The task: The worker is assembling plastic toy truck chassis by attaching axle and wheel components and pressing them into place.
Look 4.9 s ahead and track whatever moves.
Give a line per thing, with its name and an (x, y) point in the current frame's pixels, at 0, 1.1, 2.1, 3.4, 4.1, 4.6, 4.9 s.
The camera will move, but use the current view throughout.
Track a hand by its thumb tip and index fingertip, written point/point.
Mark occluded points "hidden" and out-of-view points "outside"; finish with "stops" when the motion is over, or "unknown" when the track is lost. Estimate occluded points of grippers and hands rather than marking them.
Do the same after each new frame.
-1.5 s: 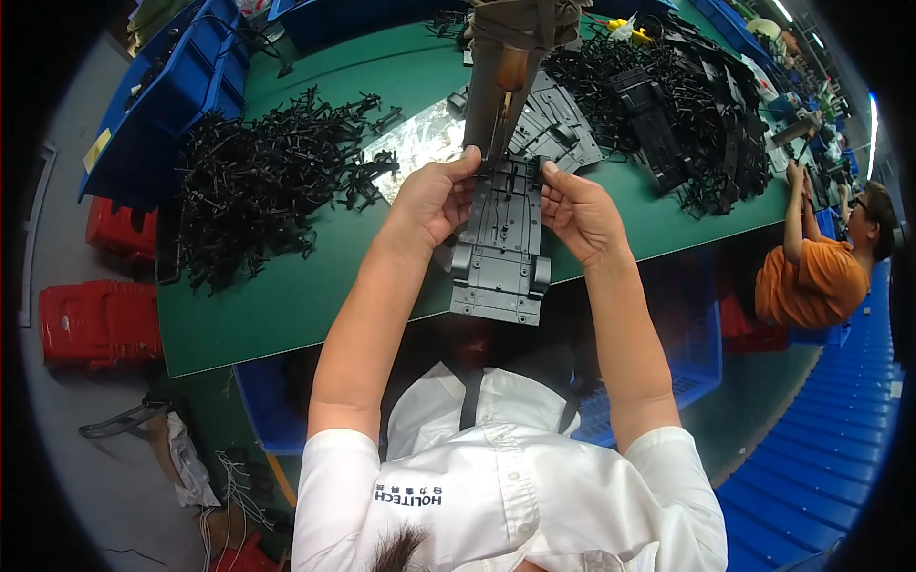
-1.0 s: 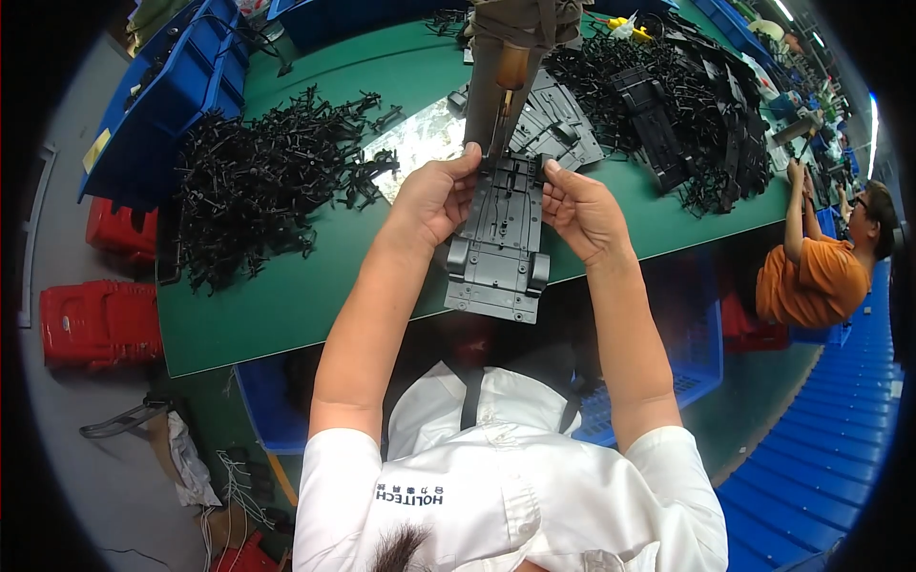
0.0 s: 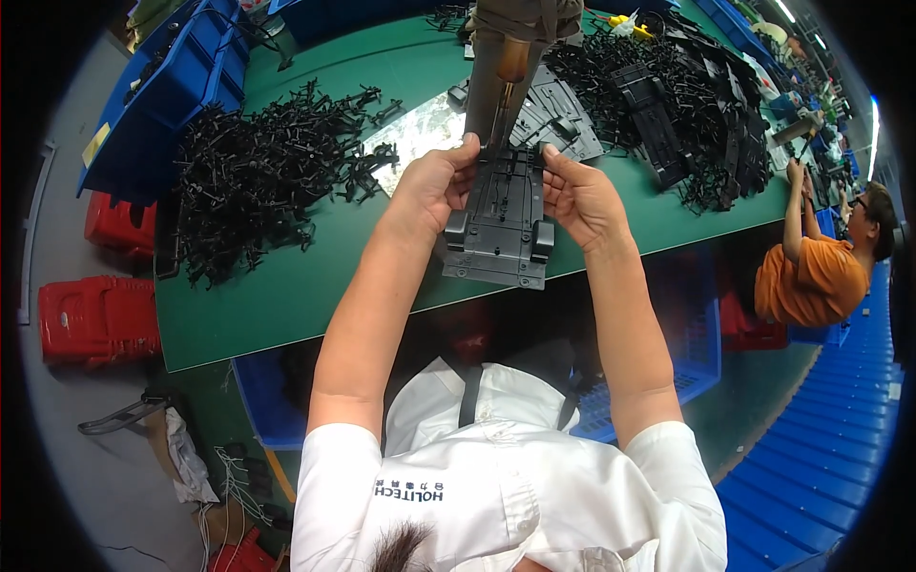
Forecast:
black plastic toy truck chassis: (502, 217) (501, 251) (481, 266) (474, 231) (473, 225) stops
right hand: (552, 148)/(539, 157) (544, 175)/(536, 184) (515, 185)/(497, 188) (513, 157)/(512, 163) stops

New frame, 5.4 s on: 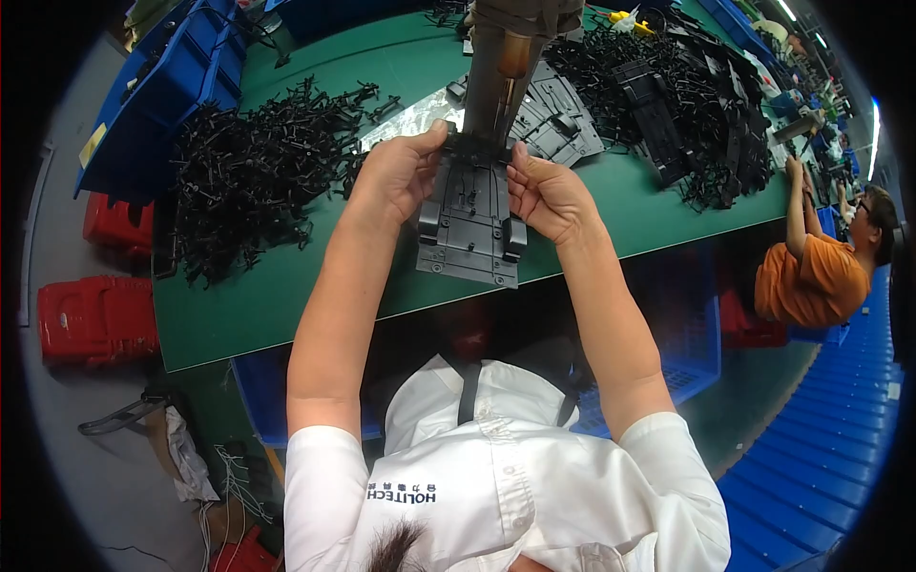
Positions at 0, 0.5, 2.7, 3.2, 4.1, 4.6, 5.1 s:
black plastic toy truck chassis: (472, 212) (476, 215) (455, 295) (439, 342) stops
left hand: (444, 124)/(446, 135) (444, 124)/(449, 135) (418, 208)/(439, 213) (389, 264)/(413, 262) (387, 268)/(413, 265) (389, 266)/(415, 263) (394, 263)/(418, 260)
right hand: (517, 145)/(511, 152) (518, 147)/(512, 151) (506, 218)/(488, 221) (481, 265)/(459, 263) stops

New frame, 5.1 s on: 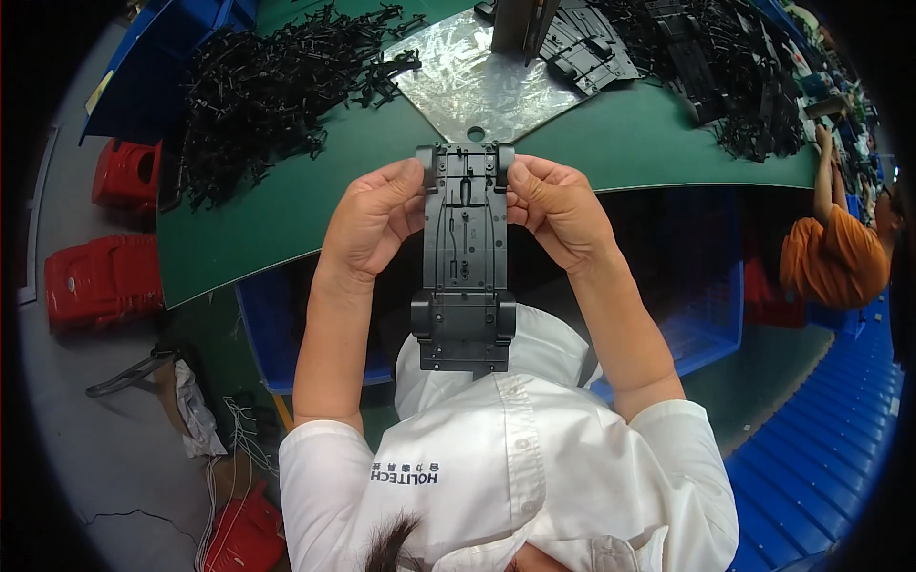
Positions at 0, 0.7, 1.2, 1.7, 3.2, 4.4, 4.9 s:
black plastic toy truck chassis: (465, 255) (465, 251) (466, 251) (466, 251) (428, 189) (489, 214) (449, 211)
left hand: (414, 162)/(440, 165) (413, 159)/(440, 163) (413, 160)/(440, 162) (412, 161)/(438, 161) (330, 169)/(344, 160) (540, 248)/(498, 163) (457, 186)/(465, 170)
right hand: (517, 164)/(490, 168) (518, 163)/(490, 164) (518, 161)/(490, 163) (516, 161)/(489, 163) (541, 245)/(500, 220) (646, 126)/(641, 118) (642, 78)/(651, 80)

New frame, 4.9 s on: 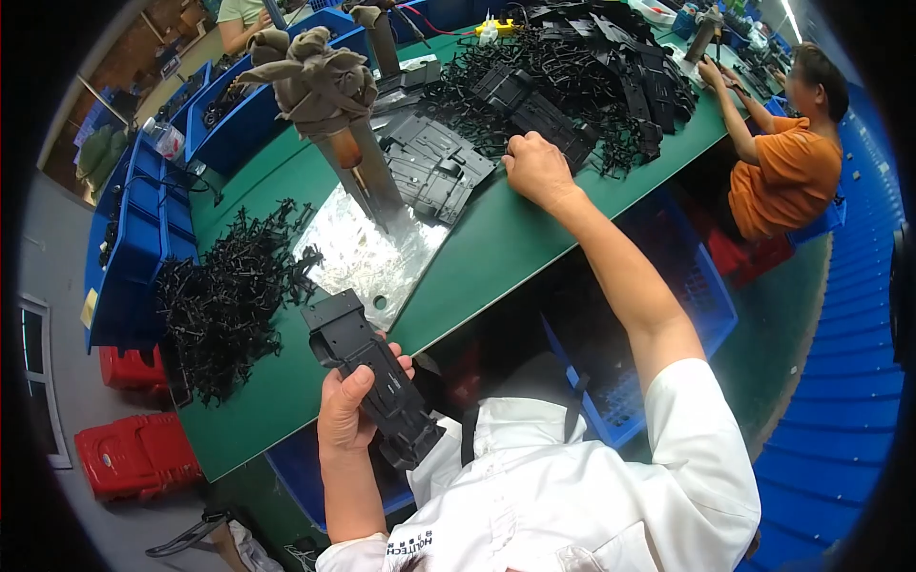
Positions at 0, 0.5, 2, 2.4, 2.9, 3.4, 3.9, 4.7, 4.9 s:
black plastic toy truck chassis: (374, 379) (384, 377) (412, 408) (410, 407) (417, 402) (423, 396) (425, 378) (415, 377) (415, 379)
small black plastic axle piece: hidden hidden (407, 352) (403, 359) (408, 367) (414, 374) (415, 375) stops
left hand: (365, 367)/(380, 337) (372, 356)/(396, 338) (358, 382)/(435, 366) (392, 388)/(430, 372) (415, 385)/(431, 372) (417, 384)/(433, 373) (426, 387)/(434, 370) (417, 392)/(425, 370) (418, 398)/(424, 376)
right hand: (507, 160)/(518, 154) (532, 152)/(535, 151) (444, 350)/(419, 343) (444, 356)/(417, 351) (449, 362)/(420, 355) (454, 367)/(408, 352) (454, 367)/(410, 354) (448, 369)/(428, 357) (449, 371)/(432, 359)

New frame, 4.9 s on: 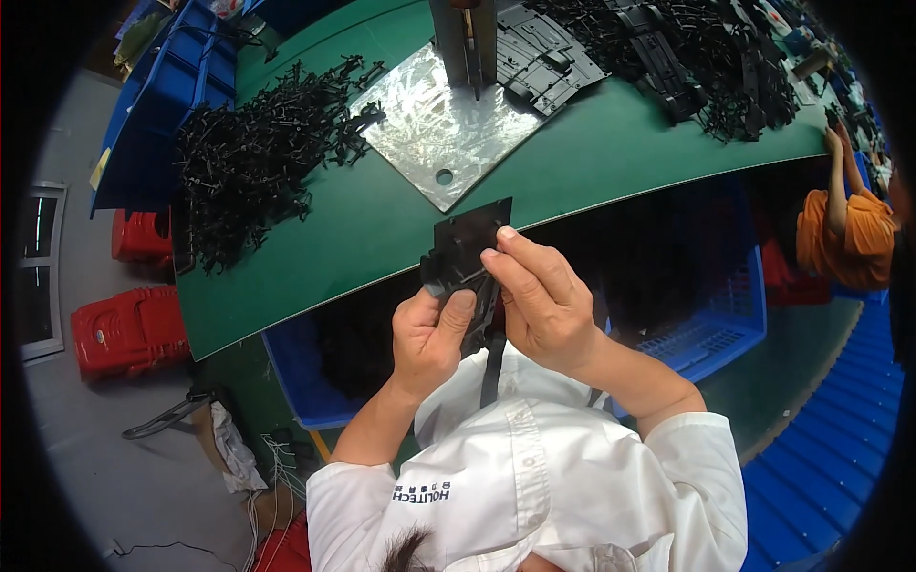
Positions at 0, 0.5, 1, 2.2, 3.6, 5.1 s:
black plastic toy truck chassis: (468, 273) (462, 285) (467, 293) (464, 305) (459, 270) (510, 279)
small black plastic axle piece: (471, 276) (456, 228) (463, 234) (461, 241) (460, 259) hidden
left hand: (466, 297)/(478, 274) (437, 249)/(477, 254) (445, 255)/(481, 261) (481, 289)/(484, 264) (479, 283)/(469, 259) (474, 220)/(447, 196)
right hand: (510, 274)/(499, 252) (508, 236)/(487, 220) (503, 251)/(495, 223) (503, 259)/(491, 236) (509, 259)/(484, 251) (562, 208)/(537, 204)

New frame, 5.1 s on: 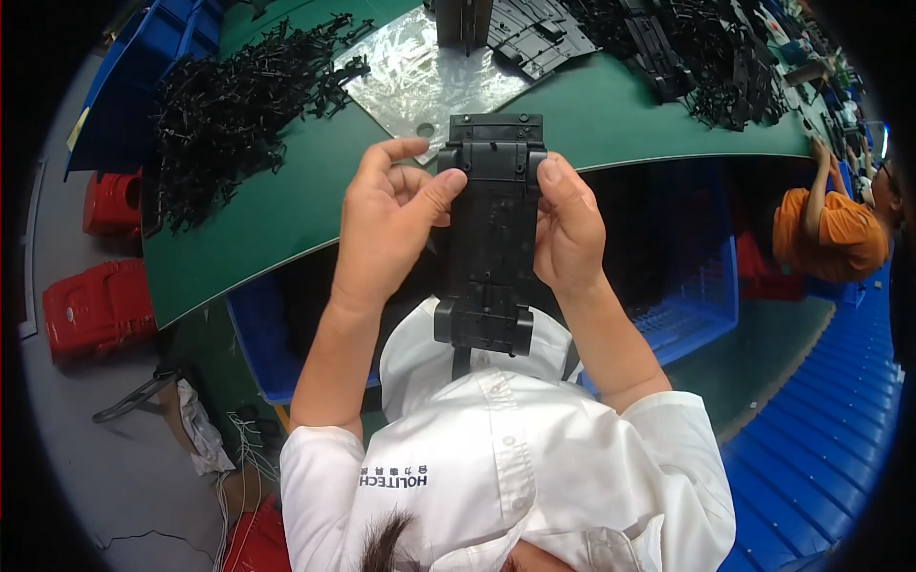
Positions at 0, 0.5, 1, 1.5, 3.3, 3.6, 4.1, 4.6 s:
black plastic toy truck chassis: (491, 236) (476, 236) (467, 249) (467, 249) (488, 152) (489, 147) (489, 145) (491, 140)
left hand: (457, 173)/(429, 150) (439, 174)/(457, 170) (432, 174)/(454, 173) (426, 175)/(451, 171) (442, 67)/(464, 83) (444, 62)/(466, 75) stops
right hand: (549, 166)/(523, 162) (532, 166)/(498, 166) (525, 173)/(493, 181) (519, 171)/(487, 167) (534, 78)/(521, 83) (535, 74)/(522, 79) (534, 71)/(522, 74) (543, 66)/(523, 76)

